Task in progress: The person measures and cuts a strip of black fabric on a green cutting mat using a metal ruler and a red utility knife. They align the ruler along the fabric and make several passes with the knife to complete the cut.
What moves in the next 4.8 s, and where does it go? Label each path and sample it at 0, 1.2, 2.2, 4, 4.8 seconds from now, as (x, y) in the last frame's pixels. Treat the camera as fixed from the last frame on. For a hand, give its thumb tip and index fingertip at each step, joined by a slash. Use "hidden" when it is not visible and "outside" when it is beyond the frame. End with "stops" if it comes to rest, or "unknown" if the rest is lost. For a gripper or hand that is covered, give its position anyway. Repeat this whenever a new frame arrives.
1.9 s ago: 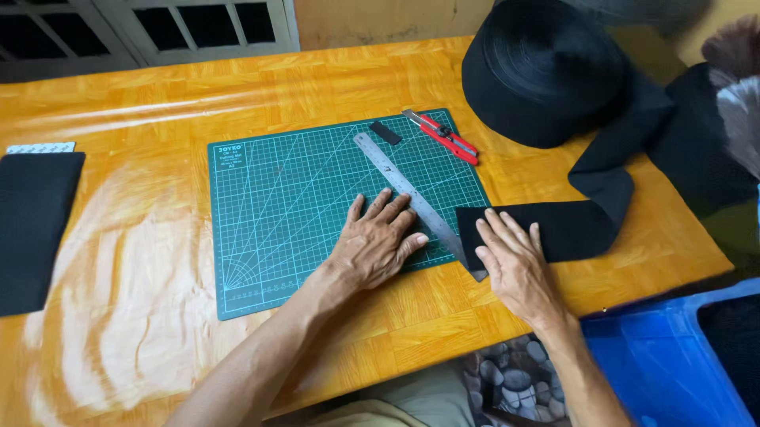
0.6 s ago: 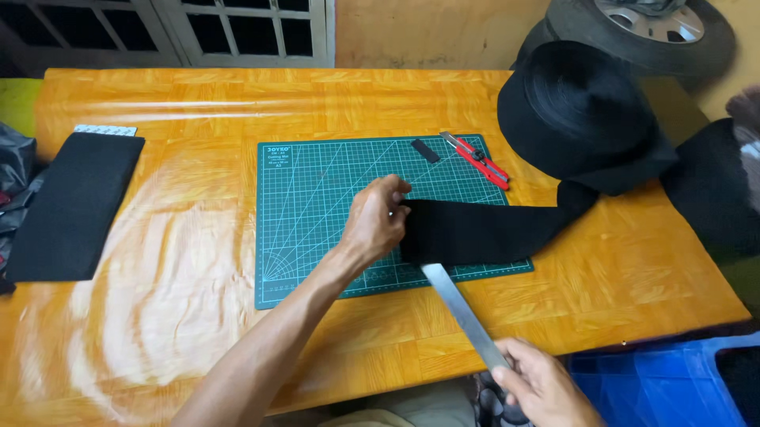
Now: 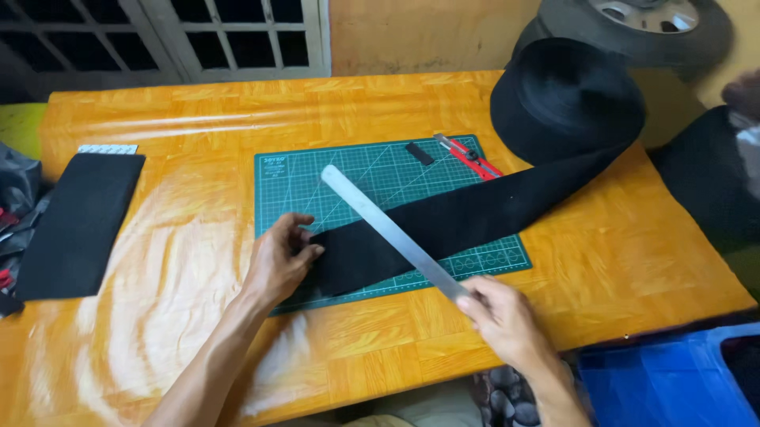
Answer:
metal ruler: (398, 238) (328, 194) stops
long black fabric strip: (439, 228) (430, 241) (433, 257) (414, 258) (417, 257)
large roll of black fabric: (566, 103) (580, 116) (571, 119) hidden (460, 166)
left hand: (316, 247)/(313, 224) (298, 259)/(300, 239) (295, 262)/(296, 241) (259, 262)/(250, 231) (263, 269)/(248, 241)
right hand: (461, 299)/(458, 305) (506, 122)/(510, 82) (636, 186)/(656, 155) unknown

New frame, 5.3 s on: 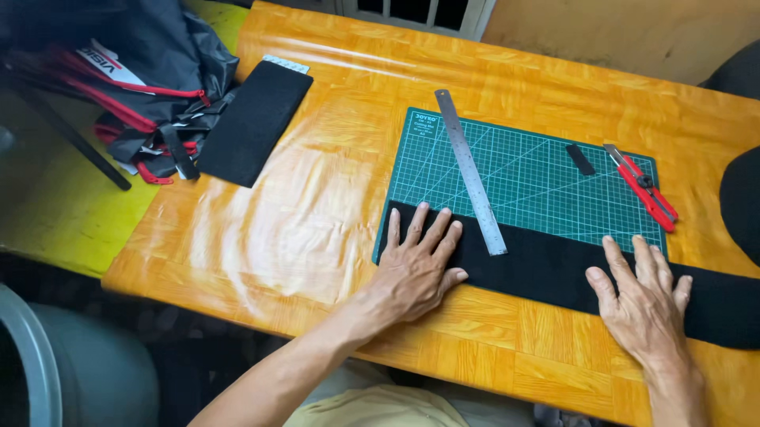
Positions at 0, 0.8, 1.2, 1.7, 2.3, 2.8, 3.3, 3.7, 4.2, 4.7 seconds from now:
left hand: (466, 269)/(460, 223) (472, 274)/(463, 216) (468, 269)/(463, 215) (466, 266)/(462, 216) (462, 254)/(455, 210) (474, 262)/(455, 211) stops
right hand: (589, 274)/(603, 241) (592, 266)/(608, 233) (593, 265)/(608, 232) (504, 273)/(515, 231) (504, 279)/(515, 232) (504, 279)/(517, 232) (506, 277)/(525, 232) stops

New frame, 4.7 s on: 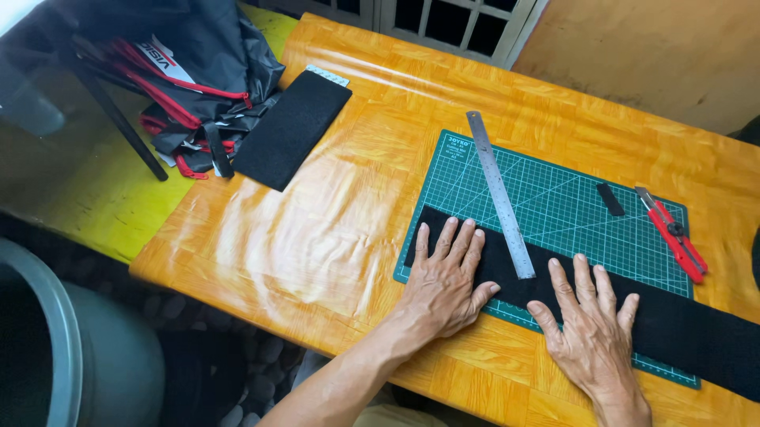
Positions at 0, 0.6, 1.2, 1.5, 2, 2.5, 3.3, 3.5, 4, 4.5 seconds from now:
metal ruler: (500, 193) (500, 193) (500, 193) (500, 193) (500, 193) (500, 193) (500, 193) (500, 193) (502, 193) (505, 208)
long black fabric strip: (582, 298) (584, 299) (605, 300) (604, 299) (603, 303) (586, 298) (596, 299) (605, 305) (605, 301) (594, 314)
left hand: (498, 286)/(482, 233) (500, 286)/(467, 221) (499, 278)/(480, 227) (500, 282)/(483, 229) (500, 283)/(481, 227) (484, 268)/(478, 223) (489, 272)/(485, 227) stops
right hand: (533, 306)/(552, 262) (534, 306)/(554, 260) (555, 295)/(578, 262) (523, 301)/(558, 267) (558, 304)/(587, 271) (553, 305)/(583, 269) (546, 307)/(579, 267) (485, 304)/(514, 254) (503, 260)/(521, 234) (521, 282)/(520, 266)

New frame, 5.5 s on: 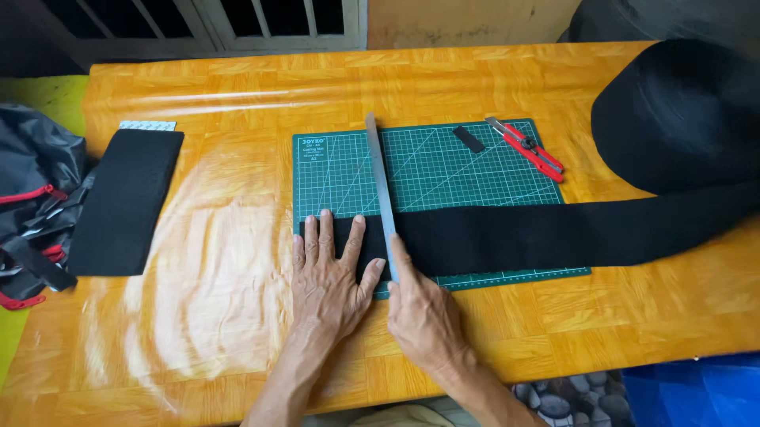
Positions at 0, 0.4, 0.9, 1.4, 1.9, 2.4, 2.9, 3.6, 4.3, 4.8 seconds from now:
metal ruler: (385, 204) (387, 205) (429, 207) (457, 207) (471, 210) (485, 208) stops
long black fabric strip: (481, 240) (484, 240) (483, 240) (484, 239) (484, 239) (477, 242) (471, 238) (470, 242) (461, 239) (455, 236)
left hand: (379, 262)/(360, 217) (380, 262)/(358, 217) (379, 261)/(357, 217) (379, 262)/(357, 218) (378, 262)/(356, 218) (376, 261)/(355, 218) (375, 261)/(351, 219) (328, 260)/(327, 221) (302, 272)/(312, 245) (302, 281)/(307, 248)
right hand: (392, 283)/(398, 236) (412, 285)/(404, 248) (462, 289)/(452, 250) (487, 288)/(479, 252) (499, 290)/(489, 252) (388, 272)/(400, 214) (413, 247)/(428, 202) (418, 252)/(419, 206) stops

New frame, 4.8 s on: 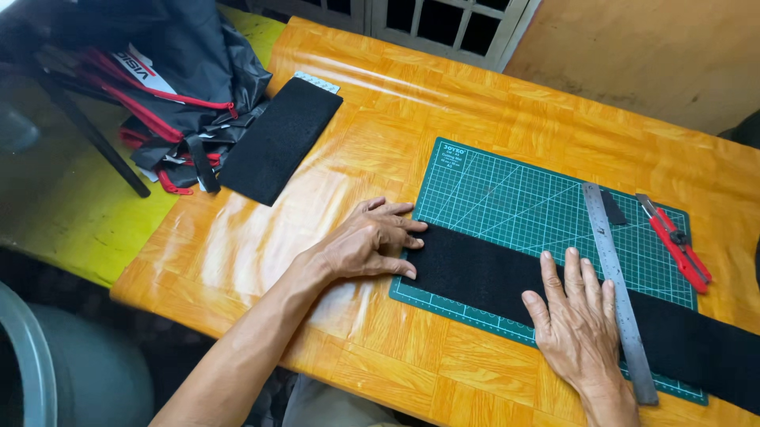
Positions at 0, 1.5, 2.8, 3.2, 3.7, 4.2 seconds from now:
long black fabric strip: (582, 301) (594, 312) (593, 307) (592, 311) stops
right hand: (527, 299)/(545, 254) (555, 315)/(581, 278) (559, 312)/(578, 276) (567, 310)/(578, 276) (573, 315)/(577, 278) (572, 319)/(576, 277)

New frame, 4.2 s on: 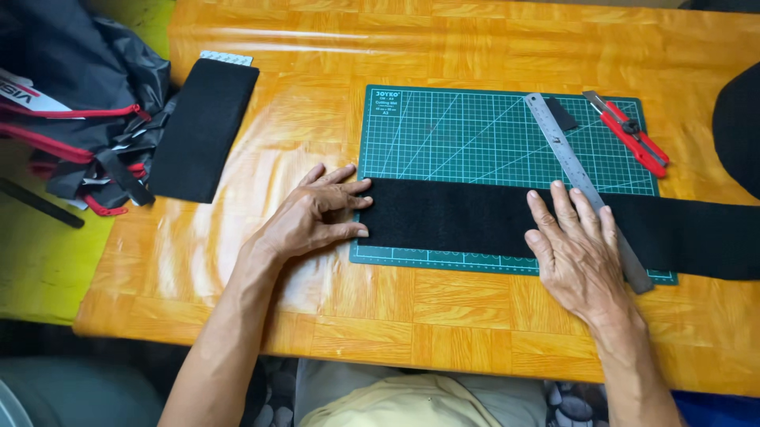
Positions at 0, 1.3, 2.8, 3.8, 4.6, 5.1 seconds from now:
long black fabric strip: (552, 224) (566, 228) (548, 221) (550, 227) (526, 222) (523, 227)
left hand: (363, 236)/(371, 203) (529, 234)/(542, 211) (469, 226)/(467, 175) (465, 227)/(457, 176) (459, 229)/(448, 176) (456, 227)/(445, 175)
right hand: (532, 237)/(530, 195) (530, 237)/(532, 197) (480, 247)/(508, 181) (476, 235)/(501, 185) stops

